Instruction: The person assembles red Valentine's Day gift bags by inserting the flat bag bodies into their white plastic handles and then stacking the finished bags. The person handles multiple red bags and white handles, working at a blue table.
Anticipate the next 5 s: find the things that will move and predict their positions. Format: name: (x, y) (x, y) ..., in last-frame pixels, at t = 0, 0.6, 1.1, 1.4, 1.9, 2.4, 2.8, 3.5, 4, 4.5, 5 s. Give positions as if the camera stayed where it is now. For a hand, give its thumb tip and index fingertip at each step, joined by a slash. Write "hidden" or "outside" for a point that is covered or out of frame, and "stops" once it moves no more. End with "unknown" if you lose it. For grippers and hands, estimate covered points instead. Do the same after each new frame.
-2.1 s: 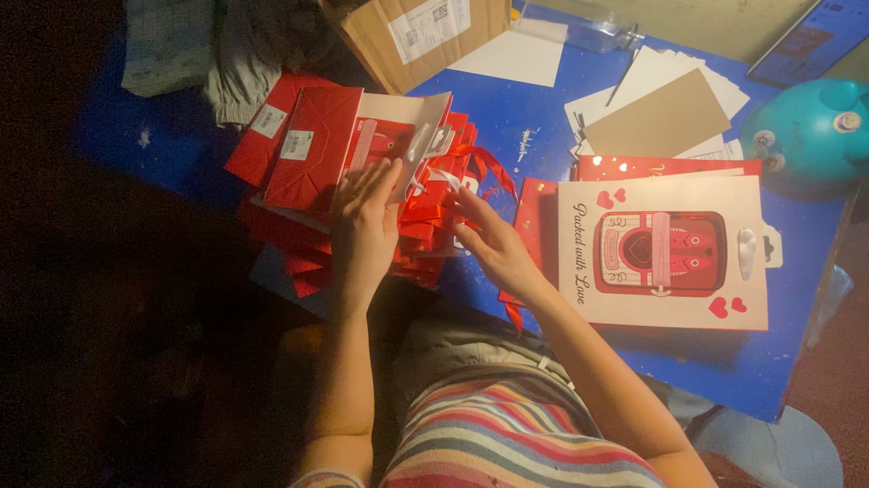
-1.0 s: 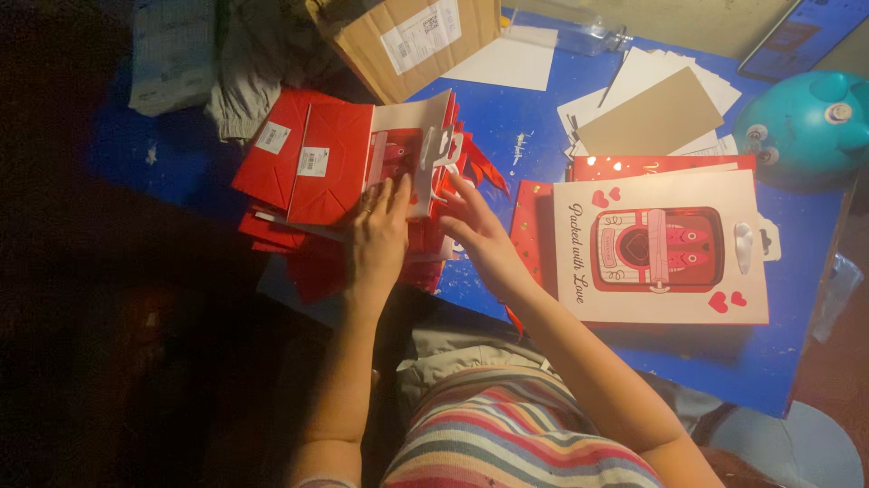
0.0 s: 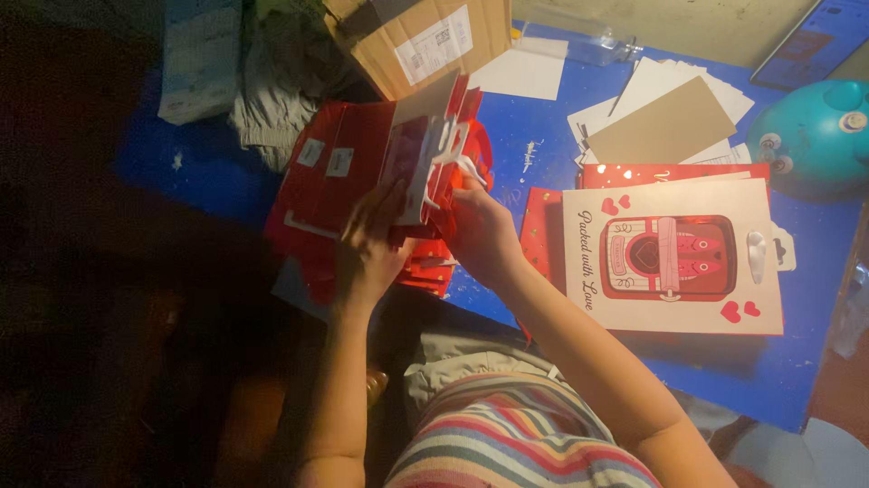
bundle of red and cream gift bags: (387, 169) (397, 119) (543, 153) (530, 219) (547, 234) (563, 265) (560, 259) (568, 246) (582, 267) (554, 273) (631, 266)
left hand: (418, 235)/(398, 185) (377, 189)/(361, 192) (452, 211)/(439, 203) (436, 244)/(414, 211) (496, 244)/(425, 199) (513, 264)/(464, 230) (504, 253)/(483, 246) (525, 262)/(516, 248) (649, 265)/(689, 246) (603, 282)/(656, 254) (593, 300)/(598, 241)
right hand: (462, 195)/(448, 160) (509, 257)/(520, 222) (698, 236)/(804, 190) (590, 291)/(607, 240) (623, 274)/(678, 231) (595, 298)/(632, 249) (601, 287)/(623, 259) (623, 261)/(661, 199) (642, 320)/(747, 264) (611, 326)/(696, 261) (624, 299)/(783, 262)

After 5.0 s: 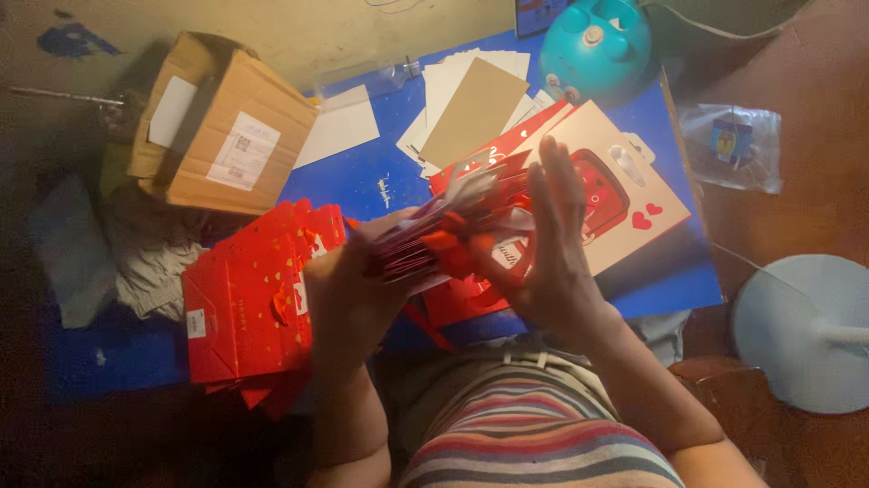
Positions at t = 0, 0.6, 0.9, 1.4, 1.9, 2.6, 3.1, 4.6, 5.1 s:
bundle of red and cream gift bags: (448, 228) (409, 221) (408, 221) (411, 212) (407, 191) (396, 206) (333, 217) (403, 219) (386, 245)
cream gift bag with red ribbon handle: hidden hidden hidden (440, 287) (458, 278) (569, 229) (557, 204) (525, 200) (525, 200)
left hand: (439, 271)/(406, 224) (392, 271)/(321, 235) (387, 275)/(329, 228) (373, 253)/(342, 228) (351, 234)/(322, 210) (341, 261)/(310, 237) (287, 268)/(259, 273) (362, 275)/(358, 207) (323, 243)/(332, 192)
right hand: (480, 253)/(532, 165) (462, 232)/(468, 178) (470, 228)/(465, 233) (469, 259)/(455, 250) (524, 305)/(525, 301) (670, 167)/(674, 162) (666, 148)/(656, 141) (452, 261)/(439, 267) (482, 324)/(491, 306)

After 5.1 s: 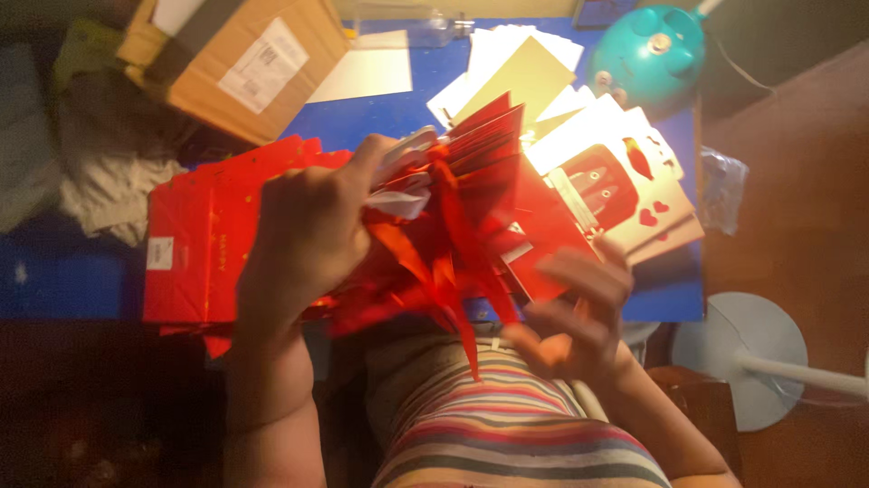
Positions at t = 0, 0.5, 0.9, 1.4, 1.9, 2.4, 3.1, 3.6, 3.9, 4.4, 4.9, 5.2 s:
bundle of red and cream gift bags: (428, 217) (422, 234) (451, 253) (484, 324) (584, 166) (548, 132) (544, 115) (539, 154) (524, 155) stops
cream gift bag with red ribbon handle: (577, 203) (573, 208) (603, 211) (578, 223) (577, 202) (576, 199) (564, 185) (653, 175) stops
left hand: (358, 201)/(385, 149) (380, 223)/(385, 177) (399, 238)/(417, 191) (461, 318)/(486, 273) (522, 140)/(562, 105) (489, 101)/(526, 71) (482, 101)/(480, 99) (495, 158)/(506, 143) (501, 231)/(519, 212) (508, 240)/(512, 211) (505, 202)/(501, 200) (531, 247)/(521, 207)
right hand: (512, 313)/(537, 299) (491, 250)/(504, 184) (526, 231)/(548, 177) (537, 334)/(548, 265) (529, 308)/(528, 257) (524, 283)/(497, 228) (494, 272)/(490, 206) (557, 228)/(561, 210) (583, 235)/(587, 212) (571, 217)/(563, 204) (588, 202)/(600, 177) (578, 196)/(576, 177)

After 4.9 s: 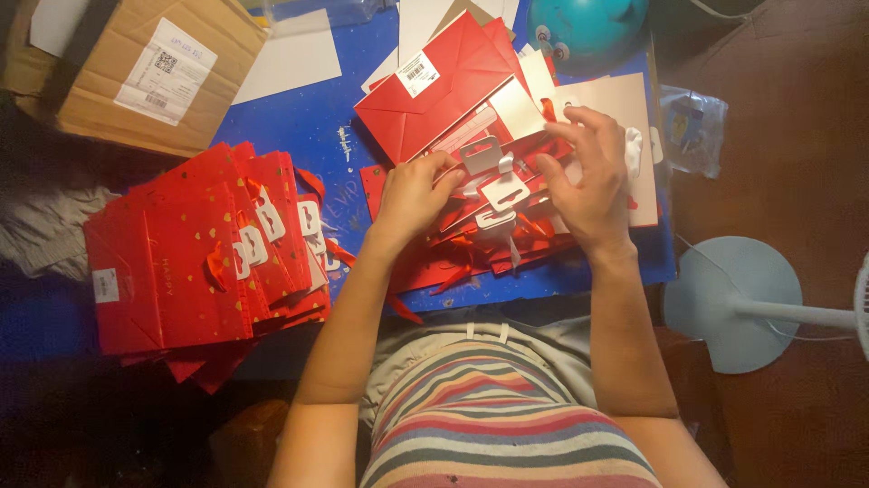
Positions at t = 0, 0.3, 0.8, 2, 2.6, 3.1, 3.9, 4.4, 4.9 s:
bundle of red and cream gift bags: (459, 125) (460, 123) (460, 123) (460, 131) (458, 130) (463, 125) (448, 124) (448, 131) (438, 130)
left hand: (459, 173)/(456, 172) (489, 218)/(474, 177) (457, 172)/(461, 135) (464, 187)/(469, 165) (465, 180)/(465, 158) (476, 192)/(484, 161) (447, 194)/(460, 170) (439, 199)/(459, 153) (444, 201)/(446, 171)
right hand: (538, 163)/(546, 134) (529, 157)/(525, 137) (555, 187)/(555, 165) (499, 197)/(497, 166) (534, 174)/(532, 153) (499, 187)/(505, 172) (534, 226)/(531, 210) (517, 216)/(529, 191) (526, 199)/(532, 198)

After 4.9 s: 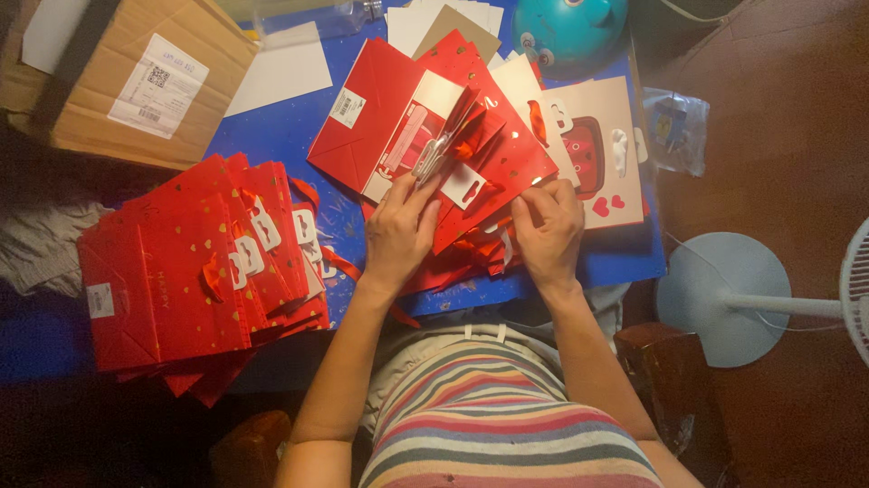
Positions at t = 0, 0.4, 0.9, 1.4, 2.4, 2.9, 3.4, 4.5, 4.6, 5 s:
bundle of red and cream gift bags: (428, 136) (432, 136) (435, 134) (436, 136) (434, 134) (442, 126) (444, 117) (439, 128) (438, 129) (431, 129)
left hand: (436, 204)/(437, 175) (432, 220)/(434, 181) (441, 226)/(444, 186) (442, 212)/(446, 177) (438, 211)/(445, 176) (439, 220)/(450, 183) (425, 222)/(436, 184) (430, 217)/(433, 176) (426, 219)/(429, 178) (426, 210)/(430, 173)
right hand: (516, 201)/(521, 198) (515, 201)/(521, 197) (521, 193)/(523, 190) (487, 224)/(487, 209) (582, 186)/(590, 155) (466, 228)/(467, 222) (469, 173)/(474, 149) (466, 223)/(461, 205) (473, 227)/(467, 204) (496, 196)/(490, 177)

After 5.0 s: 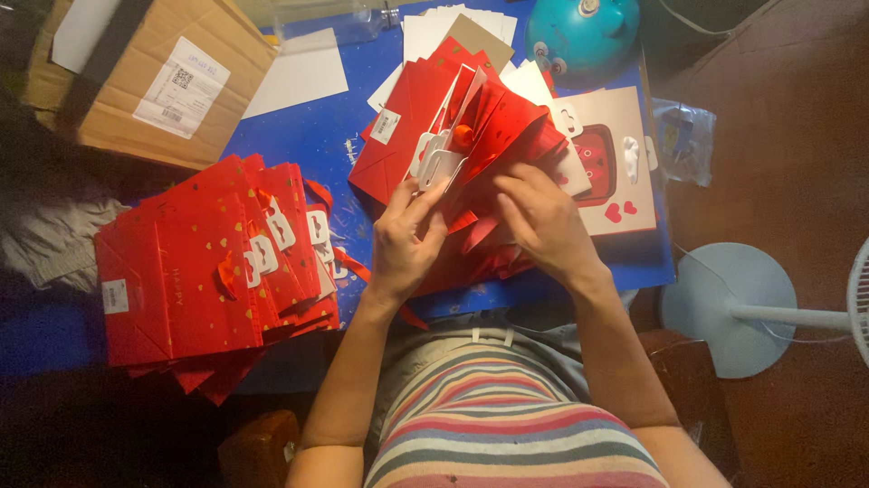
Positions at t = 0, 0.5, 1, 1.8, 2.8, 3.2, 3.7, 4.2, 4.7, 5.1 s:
bundle of red and cream gift bags: (445, 136) (434, 138) (433, 144) (437, 149) (438, 152) (439, 149) (433, 144) (434, 143) (413, 140) (411, 138)
left hand: (438, 215)/(443, 179) (468, 233)/(458, 196) (452, 215)/(455, 187) (456, 221)/(454, 184) (466, 223)/(463, 183) (459, 216)/(461, 182) (451, 213)/(451, 178) (448, 219)/(450, 180) (432, 212)/(440, 176) (442, 212)/(448, 175)
right hand: (508, 203)/(502, 184) (533, 211)/(528, 194) (500, 204)/(506, 188) (498, 174)/(502, 149) (491, 200)/(494, 194) (490, 213)/(490, 206) (460, 228)/(461, 216) (468, 250)/(455, 213) (452, 238)/(444, 207) (463, 238)/(453, 199)

